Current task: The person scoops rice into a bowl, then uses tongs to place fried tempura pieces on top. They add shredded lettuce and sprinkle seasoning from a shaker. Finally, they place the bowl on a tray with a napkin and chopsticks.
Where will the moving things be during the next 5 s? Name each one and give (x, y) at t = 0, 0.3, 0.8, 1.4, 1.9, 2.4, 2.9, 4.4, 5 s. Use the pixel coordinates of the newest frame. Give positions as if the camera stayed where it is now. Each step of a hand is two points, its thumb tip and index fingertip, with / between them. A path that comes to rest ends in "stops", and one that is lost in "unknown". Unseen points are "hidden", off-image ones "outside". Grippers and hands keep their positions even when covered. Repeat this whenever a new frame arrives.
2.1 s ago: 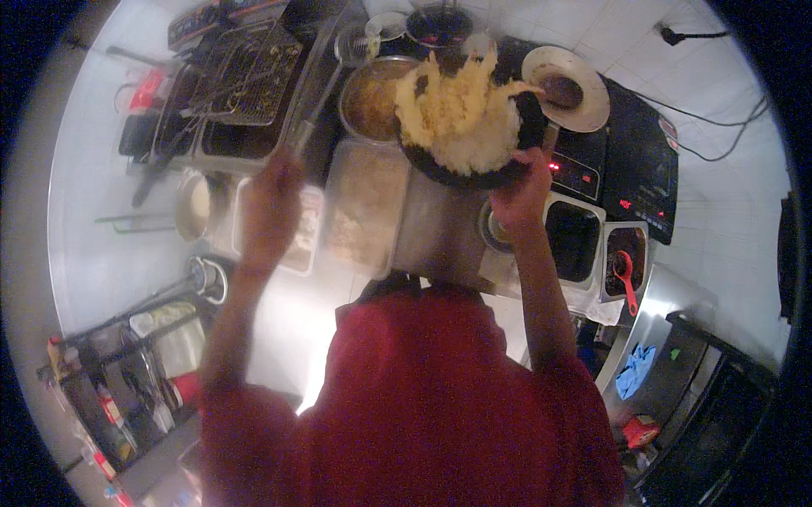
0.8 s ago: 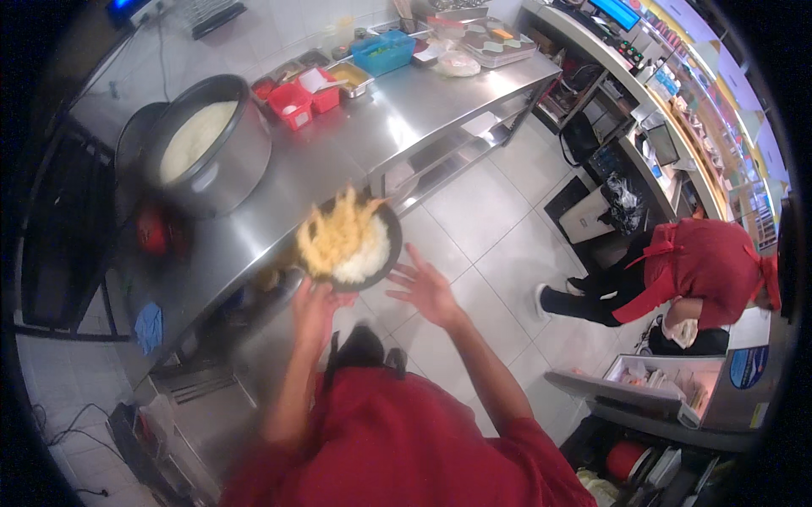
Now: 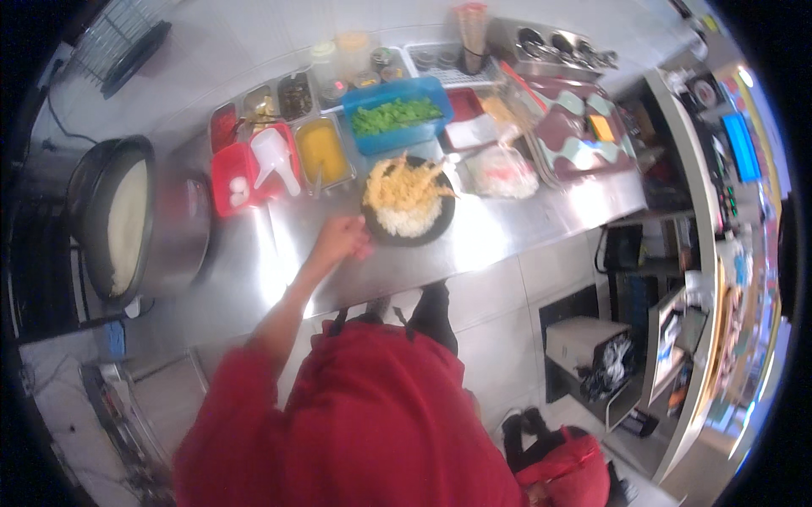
metal serving tongs: (412, 134) (410, 124) (407, 115) (377, 118) (374, 107) (376, 136) (399, 215) (355, 103) (371, 237)
bunch of shredded lettuce: hidden hidden hidden hidden (395, 111) (418, 125) (419, 214) stops
bunch of shredded lettuce: hidden hidden hidden hidden hidden hidden hidden (392, 95) (385, 222)
left hand: (362, 227)/(367, 226) (396, 130)/(394, 123) (412, 115)/(410, 107) (368, 125)/(367, 120) (368, 101)/(366, 94) (350, 147)/(352, 134) (384, 241)/(397, 216) (341, 113)/(340, 97) (358, 260)/(360, 243)
right hand: (474, 390)/(464, 386) (522, 312)/(506, 320) (545, 293)/(534, 300) (532, 309)/(521, 311) (522, 324)/(510, 326) (521, 313)/(510, 315) (520, 311)/(509, 315) (523, 293)/(513, 295) (517, 294)/(508, 298)

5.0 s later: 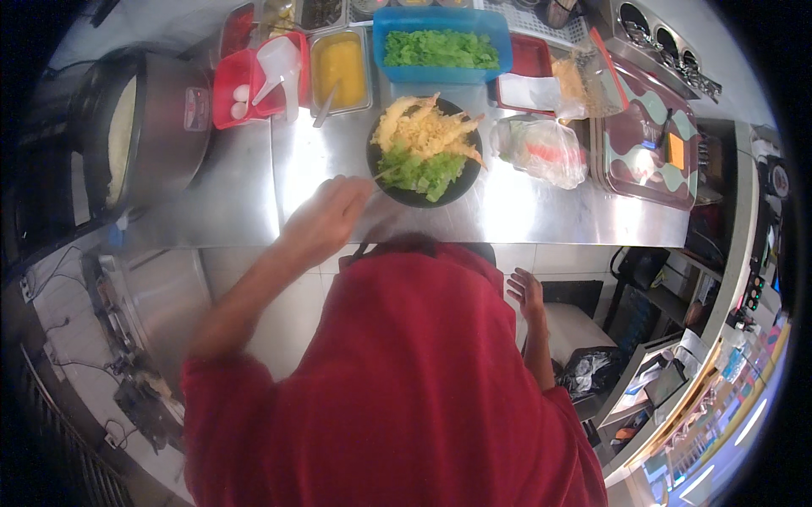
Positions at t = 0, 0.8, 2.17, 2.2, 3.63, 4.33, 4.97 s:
metal serving tongs: (381, 179) (393, 184) (401, 99) (403, 115) hidden hidden hidden
bunch of shredded lettuce: (401, 167) (401, 169) (418, 176) (418, 176) hidden hidden hidden
left hand: (355, 208)/(363, 188) (355, 204)/(365, 183) (352, 110)/(354, 89) (351, 134)/(354, 113) (402, 107)/(394, 77) (270, 391)/(270, 385) (328, 400)/(330, 395)
right hand: (526, 271)/(516, 268) (524, 281)/(514, 278) (533, 281)/(523, 276) (533, 283)/(522, 278) (515, 269)/(513, 260) (240, 263)/(243, 263) (236, 443)/(234, 443)

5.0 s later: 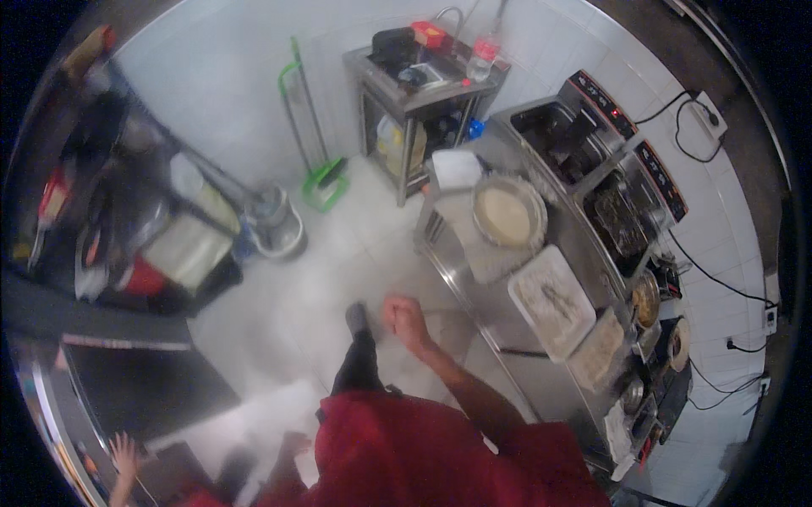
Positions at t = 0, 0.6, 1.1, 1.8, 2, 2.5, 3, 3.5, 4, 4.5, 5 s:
left hand: (308, 425)/(311, 427) (427, 86)/(427, 89) (478, 59)/(475, 63) (456, 85)/(455, 89) (453, 85)/(446, 85) (440, 81)/(443, 80) (447, 73)/(449, 70) (453, 76)/(455, 80) (466, 73)/(477, 74) (451, 66)/(454, 64) outside
right hand: (411, 313)/(414, 322) (445, 157)/(437, 162) (457, 89)/(454, 92) (460, 74)/(449, 70) (456, 79)/(442, 71) (452, 84)/(451, 87) (451, 85)/(449, 92) (458, 75)/(451, 71) (423, 92)/(424, 96) (425, 81)/(427, 84) (419, 14)/(422, 15)

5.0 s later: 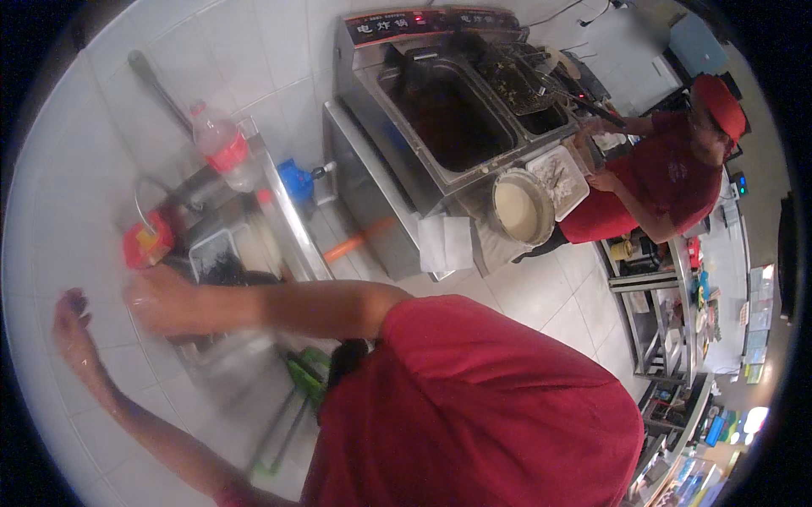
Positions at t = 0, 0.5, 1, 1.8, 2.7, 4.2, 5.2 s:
squeeze bottle of orange sauce: hidden hidden hidden hidden hidden (702, 263) (706, 308)
left hand: (72, 302)/(81, 298) (122, 301)/(119, 294) (128, 300)/(129, 300) (427, 275)/(418, 261) (587, 298)/(581, 297) (703, 268)/(706, 257) (706, 313)/(706, 301)
right hand: (147, 316)/(148, 309) (184, 312)/(185, 306) (197, 317)/(195, 308) (467, 338)/(459, 335) (554, 421)/(547, 423) (656, 374)/(649, 373) (663, 371)/(657, 370)

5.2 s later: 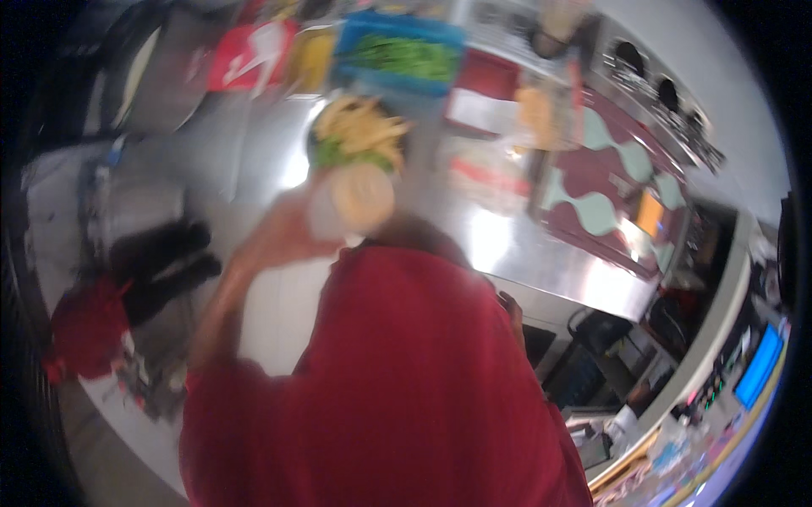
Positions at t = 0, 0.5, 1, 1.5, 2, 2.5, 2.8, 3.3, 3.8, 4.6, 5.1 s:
squeeze bottle of orange sauce: (351, 203) (293, 146) (306, 155) (291, 155) (264, 164) (263, 166) (242, 106) outside outside stops
metal seasoning shaker: hidden hidden hidden hidden hidden hidden outside (339, 4) (352, 7) (267, 72) (270, 178)
left hand: (335, 245)/(335, 169) (266, 153)/(306, 120) (293, 152)/(335, 134) (276, 166)/(315, 140) (247, 174)/(279, 138) (244, 190)/(261, 148) (246, 144)/(236, 86) outside outside (262, 87)/(261, 52) (260, 197)/(239, 161)
right hand: (509, 294)/(501, 289) (494, 289)/(487, 285) (457, 313)/(451, 307) (479, 296)/(471, 292) (493, 289)/(485, 286) (494, 286)/(485, 281) (487, 284)/(481, 279) (479, 324)/(473, 316) (470, 324)/(464, 317) (472, 313)/(468, 304) (496, 287)/(491, 282)

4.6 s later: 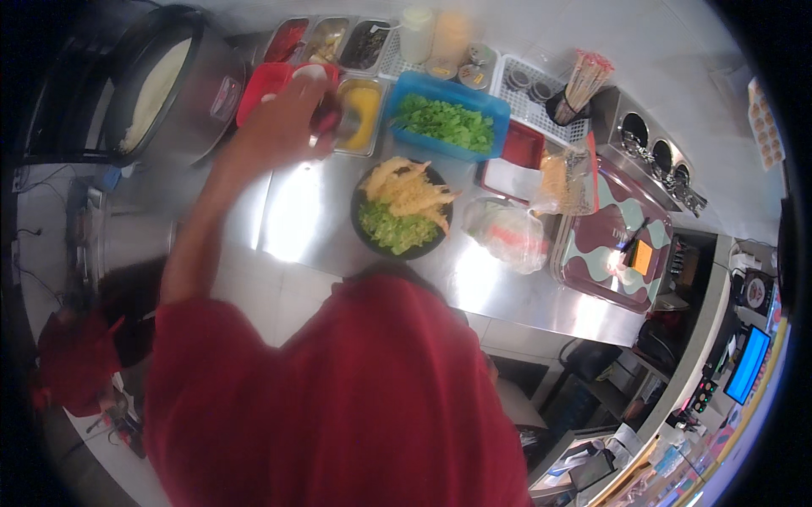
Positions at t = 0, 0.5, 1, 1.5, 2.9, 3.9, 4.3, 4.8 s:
metal seasoning shaker: (325, 119) (301, 228) (342, 233) (377, 242) (353, 251) (391, 221) (389, 197) (366, 219)
left hand: (325, 137)/(327, 97) (292, 247)/(275, 208) (352, 244)/(326, 207) (393, 256)/(374, 215) (389, 256)/(357, 228) (405, 237)/(397, 195) (402, 217)/(394, 173) (381, 230)/(374, 192)
right hand: (482, 356)/(477, 348) (506, 332)/(500, 327) (497, 341)/(489, 336) (500, 330)/(494, 325) (522, 327)/(514, 324) (478, 366)/(473, 359) (470, 368)/(468, 363) (490, 363)/(482, 356)

